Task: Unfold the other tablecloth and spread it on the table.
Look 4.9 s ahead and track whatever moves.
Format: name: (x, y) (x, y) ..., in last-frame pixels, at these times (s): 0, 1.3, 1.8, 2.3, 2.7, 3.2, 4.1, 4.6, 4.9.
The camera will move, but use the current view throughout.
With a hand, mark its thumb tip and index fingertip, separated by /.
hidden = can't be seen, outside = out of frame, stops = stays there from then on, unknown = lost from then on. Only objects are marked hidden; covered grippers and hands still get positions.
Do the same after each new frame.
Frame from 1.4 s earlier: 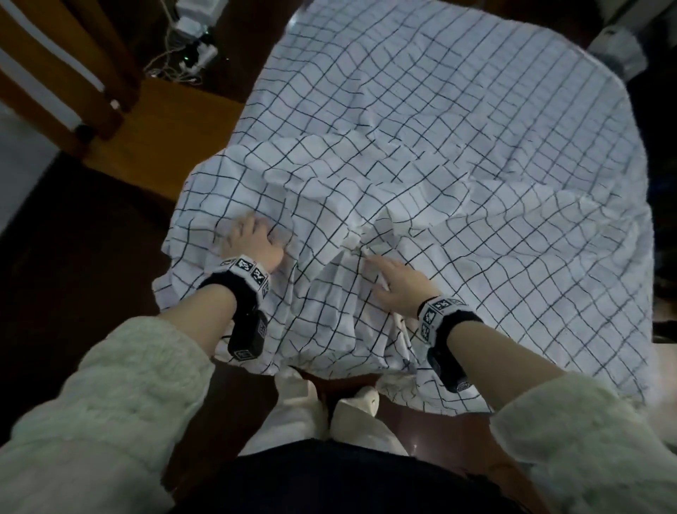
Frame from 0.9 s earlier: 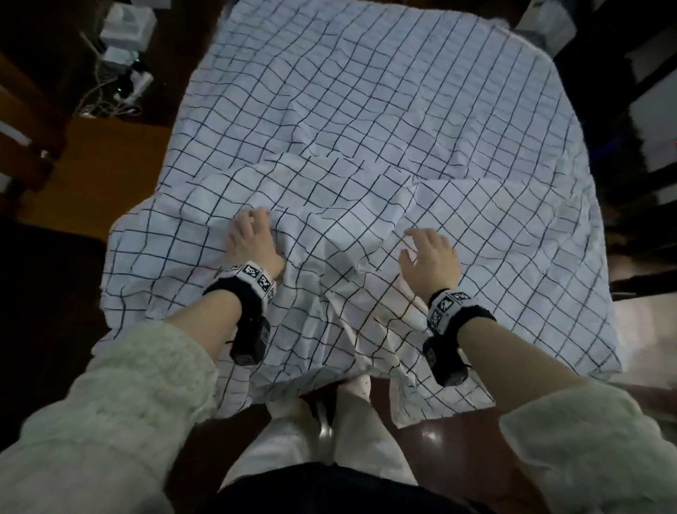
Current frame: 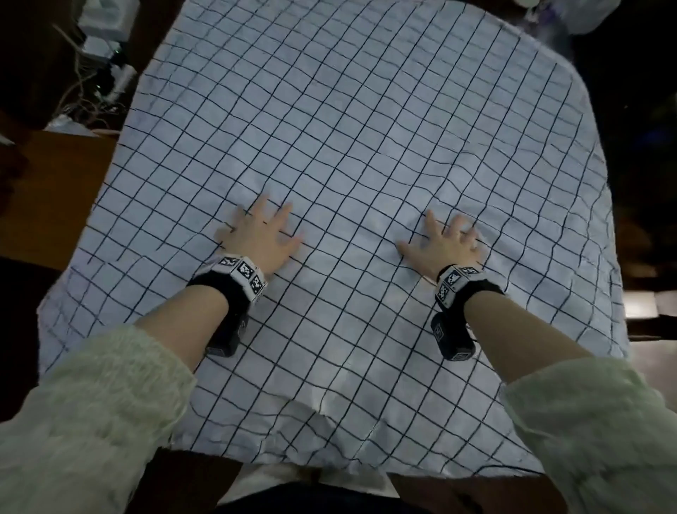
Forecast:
white grid-patterned tablecloth: (354, 201) (341, 187) (356, 193) (397, 160) (401, 146) (406, 147) (374, 175) (336, 189) (338, 176)
left hand: (300, 237)/(288, 205) (296, 159)/(266, 137) (385, 240)/(364, 190) (419, 180)/(376, 144) (428, 148)/(384, 114) (444, 161)/(399, 123) (348, 237)/(315, 193) (288, 248)/(257, 202) (311, 240)/(284, 190)
right hand: (397, 241)/(428, 212) (428, 229)/(458, 208) (444, 229)/(475, 204) (466, 171)/(484, 139) (471, 137)/(488, 107) (519, 152)/(526, 132) (437, 244)/(459, 204) (378, 261)/(398, 218) (394, 255)/(427, 214)

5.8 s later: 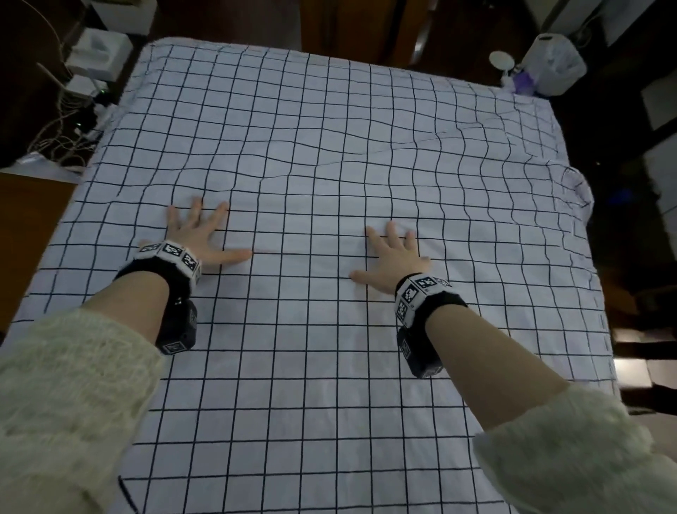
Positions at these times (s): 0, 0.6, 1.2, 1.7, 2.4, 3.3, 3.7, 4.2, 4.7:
white grid-patterned tablecloth: (328, 217) (328, 230) (333, 277) (341, 331) (376, 393) (309, 431) (114, 446) (74, 350) (34, 367)
left hand: (255, 253)/(228, 205) (271, 262)/(235, 213) (274, 369)/(251, 316) (259, 481)/(238, 420) outside/(287, 494) outside outside outside outside
right hand: (351, 275)/(368, 228) (369, 282)/(392, 240) (434, 373)/(437, 338) (452, 480)/(465, 425) outside/(505, 498) outside/(256, 475) outside/(35, 492) outside outside

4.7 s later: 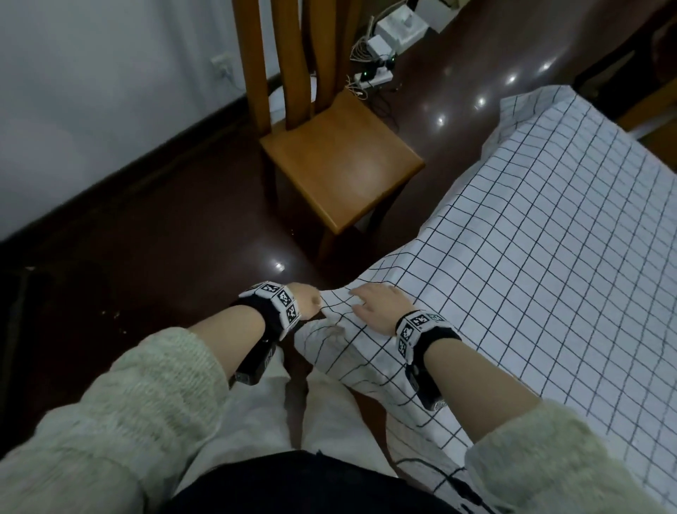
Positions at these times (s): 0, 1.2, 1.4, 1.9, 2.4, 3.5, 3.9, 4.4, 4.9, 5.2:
white grid-patterned tablecloth: (555, 291) (641, 331) (645, 329) (630, 312) (622, 306) (630, 307) (632, 317) (597, 331) (585, 340) (575, 335)
left hand: (315, 300)/(313, 301) (483, 333)/(477, 282) (483, 331)/(477, 278) (473, 305)/(467, 258) (462, 294)/(454, 246) (481, 303)/(486, 262) (451, 294)/(458, 266) (325, 309)/(316, 297) (334, 349)/(317, 319) (327, 332)/(317, 307)
right hand: (354, 301)/(350, 290) (558, 356)/(578, 346) (553, 352)/(575, 340) (539, 330)/(562, 322) (527, 323)/(554, 315) (514, 314)/(540, 300) (507, 311)/(520, 291) (399, 333)/(417, 295) (387, 352)/(418, 311) (380, 343)/(413, 304)

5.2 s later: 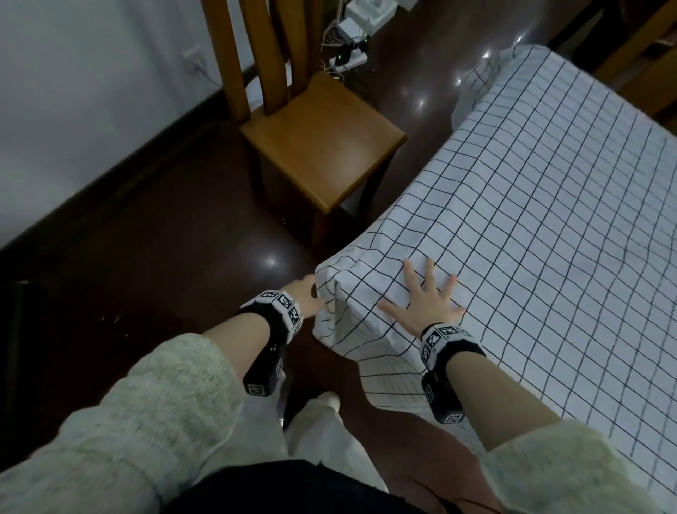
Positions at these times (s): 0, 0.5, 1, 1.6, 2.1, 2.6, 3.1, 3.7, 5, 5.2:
white grid-patterned tablecloth: (561, 265) (580, 270) (558, 254) (569, 274) (592, 269) (571, 257) (560, 252) (618, 294) (579, 271) (579, 271)
left hand: (324, 296)/(313, 275) (314, 282)/(315, 264) (268, 283)/(266, 264) (320, 269)/(322, 255) (456, 330)/(457, 311) (575, 405)/(570, 372) outside outside (548, 475)/(540, 443) (487, 500)/(468, 481)
right hand: (377, 300)/(405, 261) (352, 295)/(375, 254) (307, 301)/(310, 292) (385, 289)/(387, 261) (515, 417)/(517, 385) (635, 508)/(655, 474) outside outside outside outside

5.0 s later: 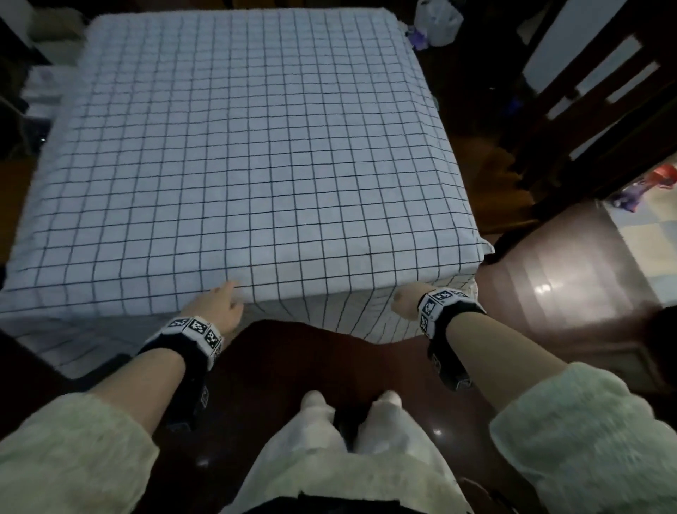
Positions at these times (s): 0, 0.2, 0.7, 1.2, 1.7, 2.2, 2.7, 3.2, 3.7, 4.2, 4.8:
white grid-patterned tablecloth: (243, 143) (243, 143) (243, 143) (243, 143) (237, 147) (259, 153) (259, 147) (254, 144) (241, 147) (213, 132) (230, 137)
left hand: (239, 299)/(236, 283) (216, 357)/(210, 357) (159, 449)/(164, 452) outside/(10, 472) outside (49, 241)/(45, 225) (45, 224)/(48, 211) (39, 236)/(38, 219) outside/(11, 245) outside outside
right hand: (390, 302)/(402, 309) (359, 305)/(367, 308) (273, 343)/(284, 344) (56, 333)/(60, 318) (64, 265)/(67, 241) (76, 225)/(92, 197) (76, 217)/(91, 192) (78, 214)/(91, 187) (26, 240)/(46, 210) (23, 238)/(43, 210) (29, 247)/(49, 223)

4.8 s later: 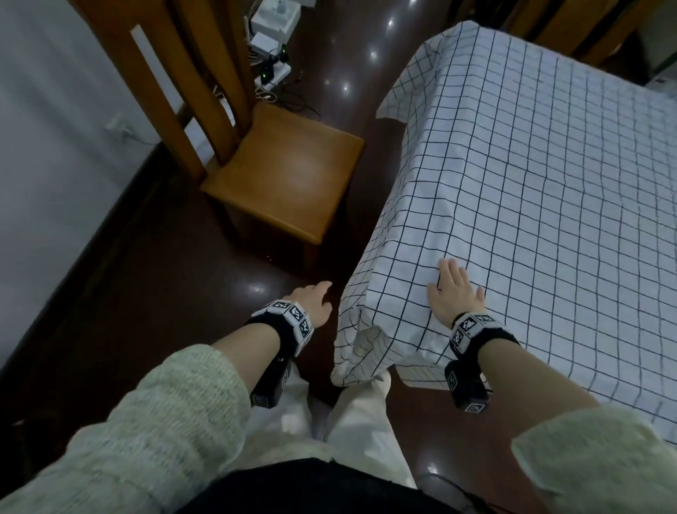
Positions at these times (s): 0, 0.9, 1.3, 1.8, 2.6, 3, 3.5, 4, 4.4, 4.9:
white grid-patterned tablecloth: (566, 212) (582, 221) (582, 221) (582, 221) (582, 221) (582, 221) (582, 221) (597, 220) (604, 228) (593, 228)
left hand: (328, 303)/(327, 280) (436, 305)/(438, 280) (545, 339)/(543, 313) (600, 333)/(596, 309) (657, 339)/(643, 320) outside outside outside outside outside
right hand: (433, 282)/(443, 259) (509, 324)/(503, 304) (650, 406)/(639, 390) (668, 386)/(671, 357) outside outside outside outside outside outside

